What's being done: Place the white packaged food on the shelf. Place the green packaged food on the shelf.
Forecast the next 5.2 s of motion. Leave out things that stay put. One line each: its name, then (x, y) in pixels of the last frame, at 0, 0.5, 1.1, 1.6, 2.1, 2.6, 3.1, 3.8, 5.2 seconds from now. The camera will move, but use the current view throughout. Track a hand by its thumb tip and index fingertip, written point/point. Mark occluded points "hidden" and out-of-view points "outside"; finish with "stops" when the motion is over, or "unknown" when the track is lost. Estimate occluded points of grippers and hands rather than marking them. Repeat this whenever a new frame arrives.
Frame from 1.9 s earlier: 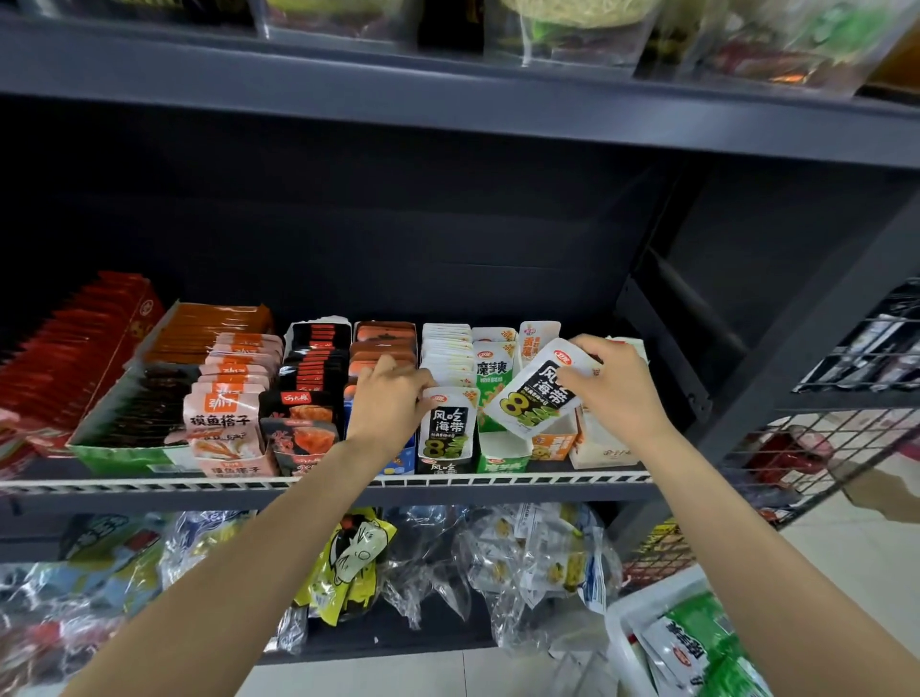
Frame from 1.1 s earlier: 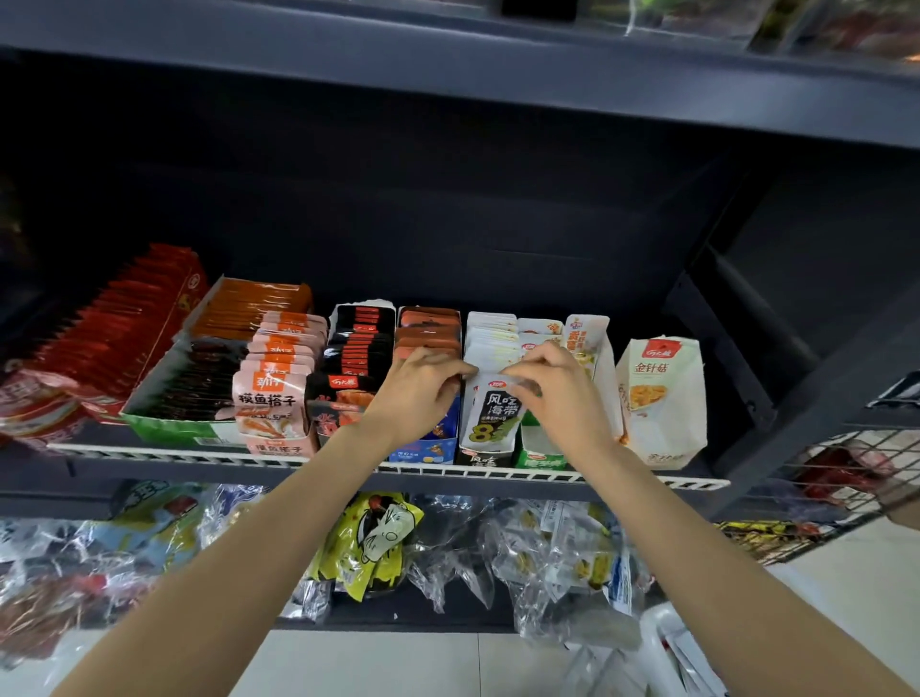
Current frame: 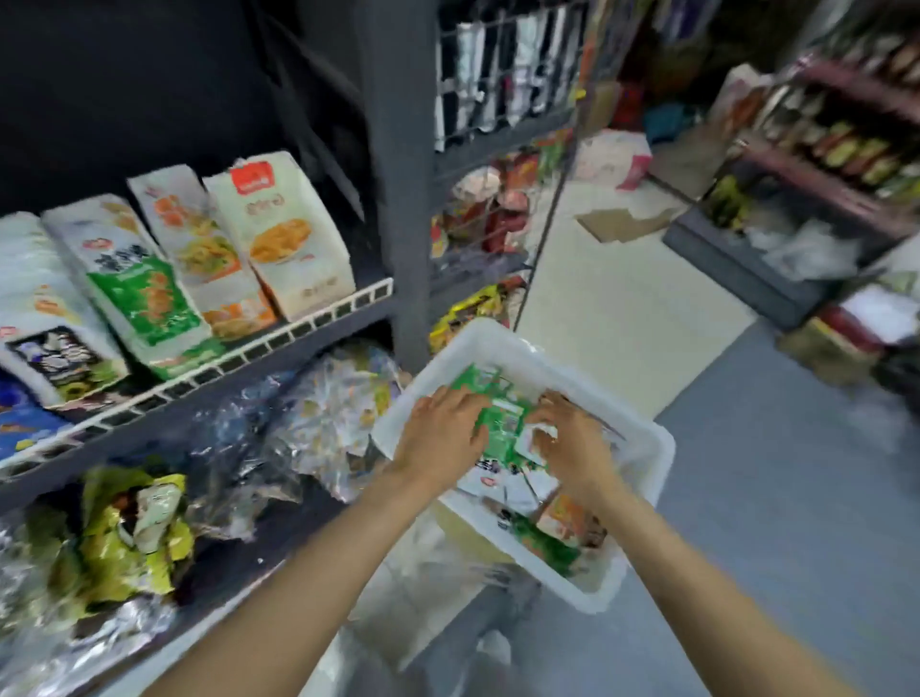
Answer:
white kelp snack packet: hidden hidden hidden (581, 443) (365, 353) (43, 321) (14, 335) (55, 357) hidden
left hand: (485, 420)/(488, 403) (627, 508)/(625, 496) (655, 525)/(639, 493) (581, 429)/(590, 413) (338, 358)/(342, 339) outside outside outside (505, 465)/(509, 439)
right hand: (537, 430)/(523, 420) (644, 505)/(667, 467) (654, 503)/(667, 464) (608, 450)/(592, 429) (413, 355)/(378, 342) (51, 316)/(87, 334) (18, 322)/(28, 317) (97, 345)/(107, 329) (545, 445)/(544, 448)

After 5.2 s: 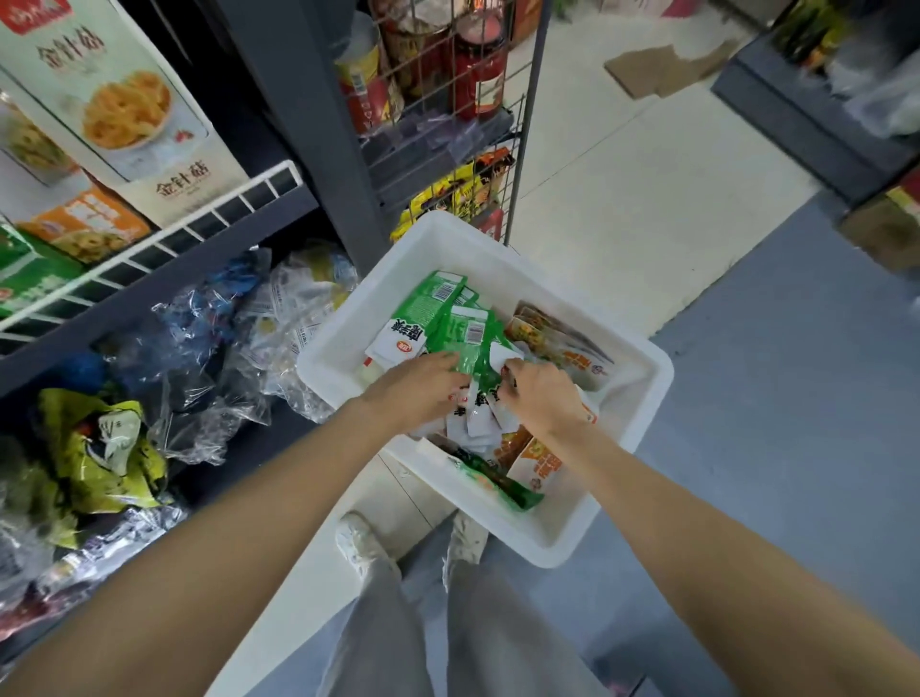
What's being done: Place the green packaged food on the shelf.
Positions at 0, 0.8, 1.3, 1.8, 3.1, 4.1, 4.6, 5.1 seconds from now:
green konjac snack packet: hidden (242, 294) outside outside hidden hidden hidden hidden
green konjac snack packet: hidden (325, 318) hidden outside outside outside stops
green konjac snack packet: hidden hidden hidden hidden hidden hidden (419, 317) (401, 334)
green konjac snack packet: hidden hidden hidden hidden hidden hidden (527, 378) (497, 304)
left hand: (460, 398)/(470, 366) (162, 248)/(188, 245) outside outside outside (416, 374)/(411, 318) (422, 370)/(403, 327) (362, 325)/(378, 313)
right hand: (511, 373)/(513, 375) (411, 260)/(421, 291) outside outside outside (474, 394)/(497, 335) (533, 372)/(518, 342) (532, 314)/(517, 275)

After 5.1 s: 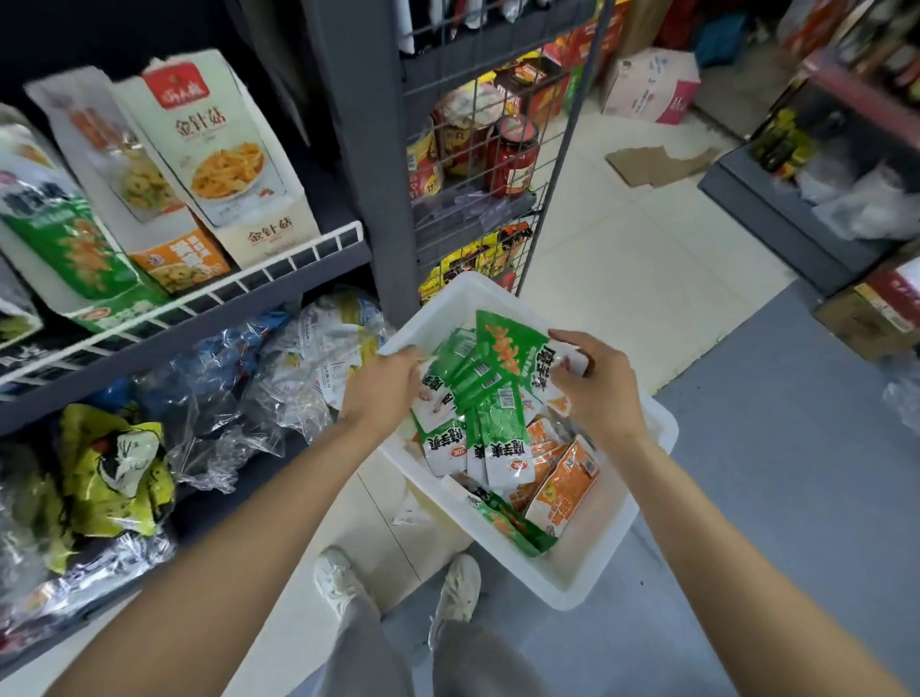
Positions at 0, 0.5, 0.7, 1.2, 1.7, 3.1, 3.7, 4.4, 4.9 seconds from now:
green konjac snack packet: (438, 377) (104, 212) outside (30, 219) hidden hidden hidden hidden hidden
green konjac snack packet: (525, 356) (308, 246) (175, 182) (72, 154) (2, 196) (76, 252) stops
green konjac snack packet: hidden hidden hidden hidden hidden hidden (444, 382) (372, 376) (357, 376)
green konjac snack packet: hidden hidden hidden hidden hidden hidden hidden (438, 379) (430, 397)
left hand: (406, 365)/(419, 356) (17, 141)/(32, 132) outside outside/(7, 121) outside (432, 407)/(435, 373) (423, 404)/(423, 411) (348, 357)/(347, 357) (327, 355)/(332, 356)
right hand: (561, 367)/(549, 333) (306, 204)/(310, 219) (150, 123)/(149, 128) (26, 96)/(46, 109) outside (494, 438)/(500, 380) (483, 413)/(479, 358) (427, 418)/(432, 369) (438, 390)/(448, 401)

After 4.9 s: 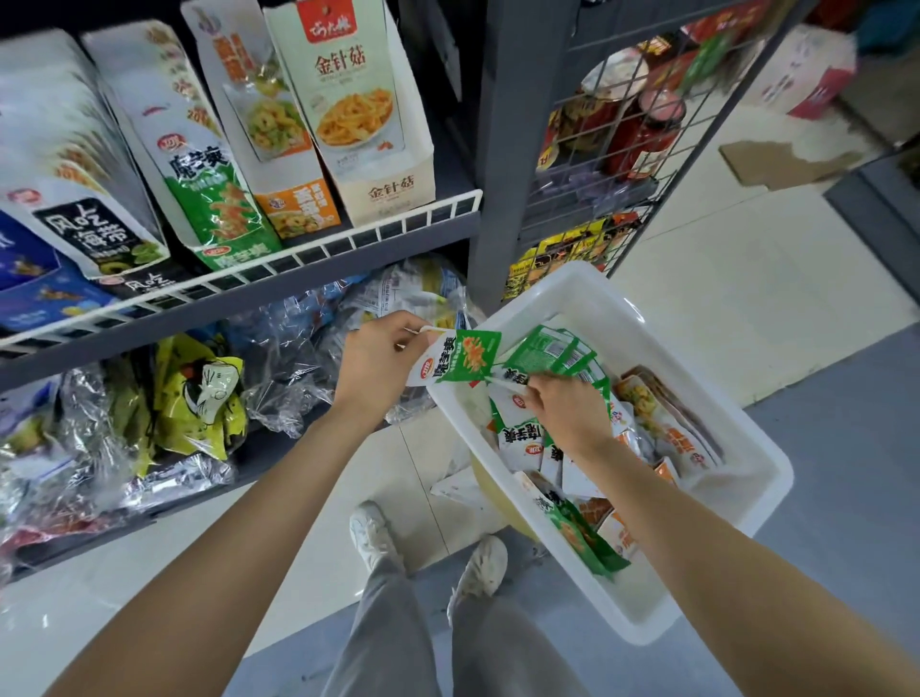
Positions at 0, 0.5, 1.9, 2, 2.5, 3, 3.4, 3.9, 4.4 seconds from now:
green konjac snack packet: (456, 356) (430, 313) hidden hidden hidden hidden hidden hidden hidden
green konjac snack packet: (515, 388) (502, 306) (188, 138) (186, 147) (216, 193) (209, 187) stops
green konjac snack packet: hidden hidden hidden hidden hidden hidden (542, 369) (551, 379) (466, 346)
left hand: (428, 330)/(433, 331) (384, 275)/(394, 275) (17, 38)/(47, 11) (36, 60)/(45, 9) (91, 90)/(106, 59) (462, 324)/(475, 309) (504, 424)/(529, 350) (526, 390)/(534, 393) (438, 337)/(448, 333)
right hand: (527, 383)/(534, 396) (546, 271)/(532, 279) (153, 13)/(130, 31) (140, 24)/(139, 43) (191, 96)/(192, 78) (531, 349)/(526, 331) (565, 430)/(580, 376) (576, 428)/(586, 383) (518, 433)/(532, 375)

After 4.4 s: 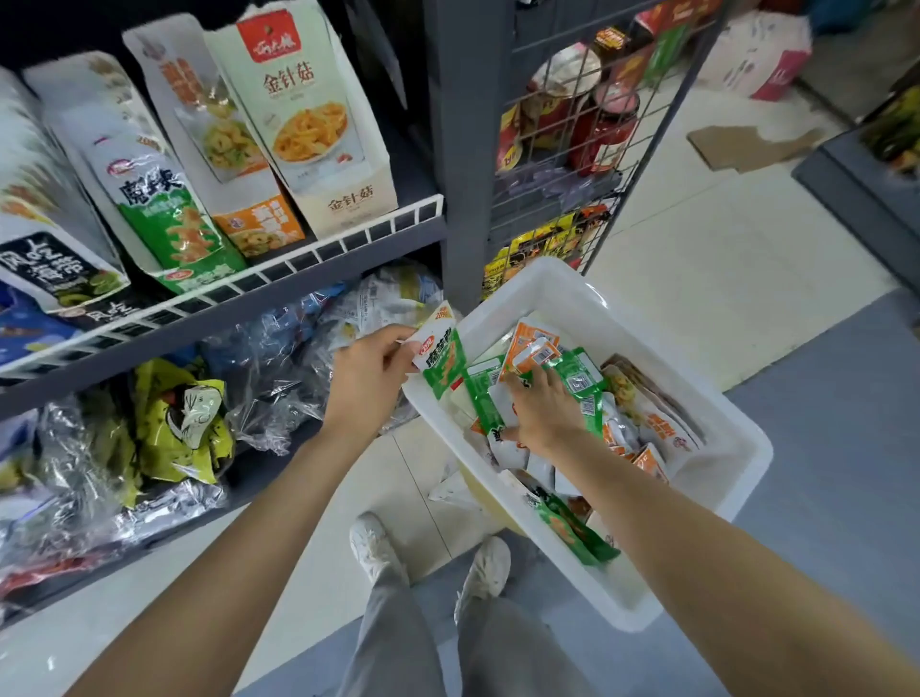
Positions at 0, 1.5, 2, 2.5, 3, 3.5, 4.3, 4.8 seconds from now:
green konjac snack packet: (437, 349) (77, 189) (69, 226) hidden hidden hidden hidden hidden
green konjac snack packet: (492, 402) (214, 172) (127, 139) (199, 218) (170, 217) stops
green konjac snack packet: hidden hidden hidden hidden hidden hidden (566, 425) (590, 413)
left hand: (409, 343)/(420, 338) (43, 118)/(76, 105) outside (40, 128)/(65, 114) (182, 151)/(206, 121) (504, 380)/(515, 352) (550, 448)/(536, 416) (518, 400)/(525, 364)
right hand: (502, 432)/(511, 373) (174, 63)/(149, 64) (51, 26)/(20, 30) (132, 142)/(117, 126) (266, 170)/(249, 147) (548, 418)/(565, 369) (589, 439)/(587, 390) (623, 417)/(611, 378)

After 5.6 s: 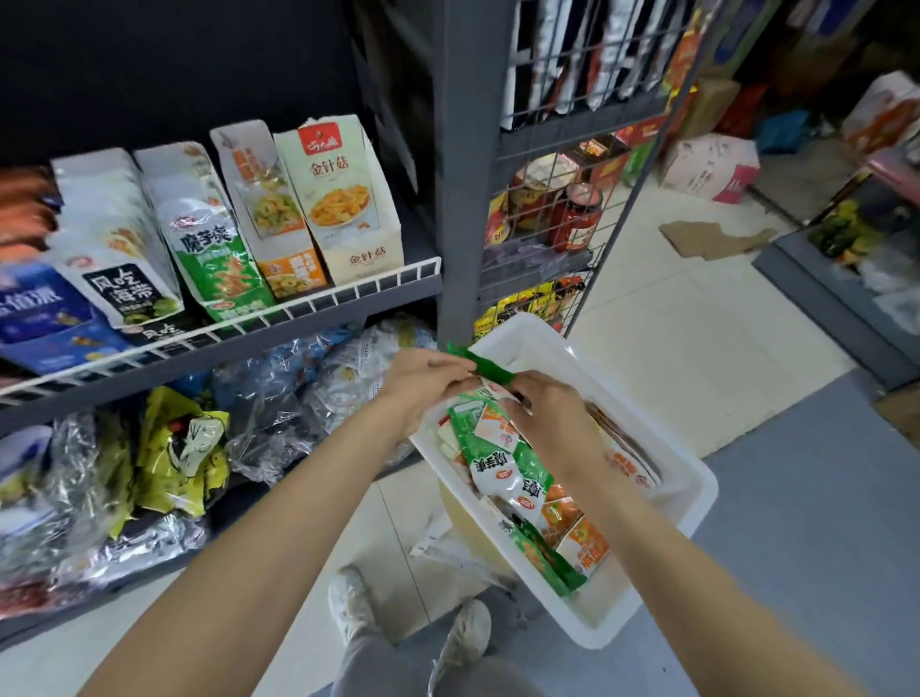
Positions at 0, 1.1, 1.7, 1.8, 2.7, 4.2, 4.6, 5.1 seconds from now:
green konjac snack packet: (467, 382) (161, 195) (177, 264) hidden hidden hidden hidden hidden
green konjac snack packet: (486, 368) (263, 208) (184, 208) (186, 234) (210, 251) stops
green konjac snack packet: hidden hidden hidden hidden hidden (450, 402) (445, 399) (350, 328)
green konjac snack packet: hidden hidden hidden hidden hidden (517, 474) (519, 454) (434, 361)
left hand: (467, 374)/(473, 368) (128, 138)/(129, 136) (110, 175)/(130, 144) (124, 181)/(132, 154) (355, 301)/(370, 284) (424, 381)/(428, 388) (410, 379)/(420, 386) (293, 302)/(305, 301)
right hand: (502, 396)/(500, 386) (264, 166)/(259, 168) (166, 164)/(170, 158) (159, 184)/(171, 170) (401, 321)/(395, 310) (537, 512)/(526, 443) (544, 450)/(542, 454) (481, 320)/(464, 323)

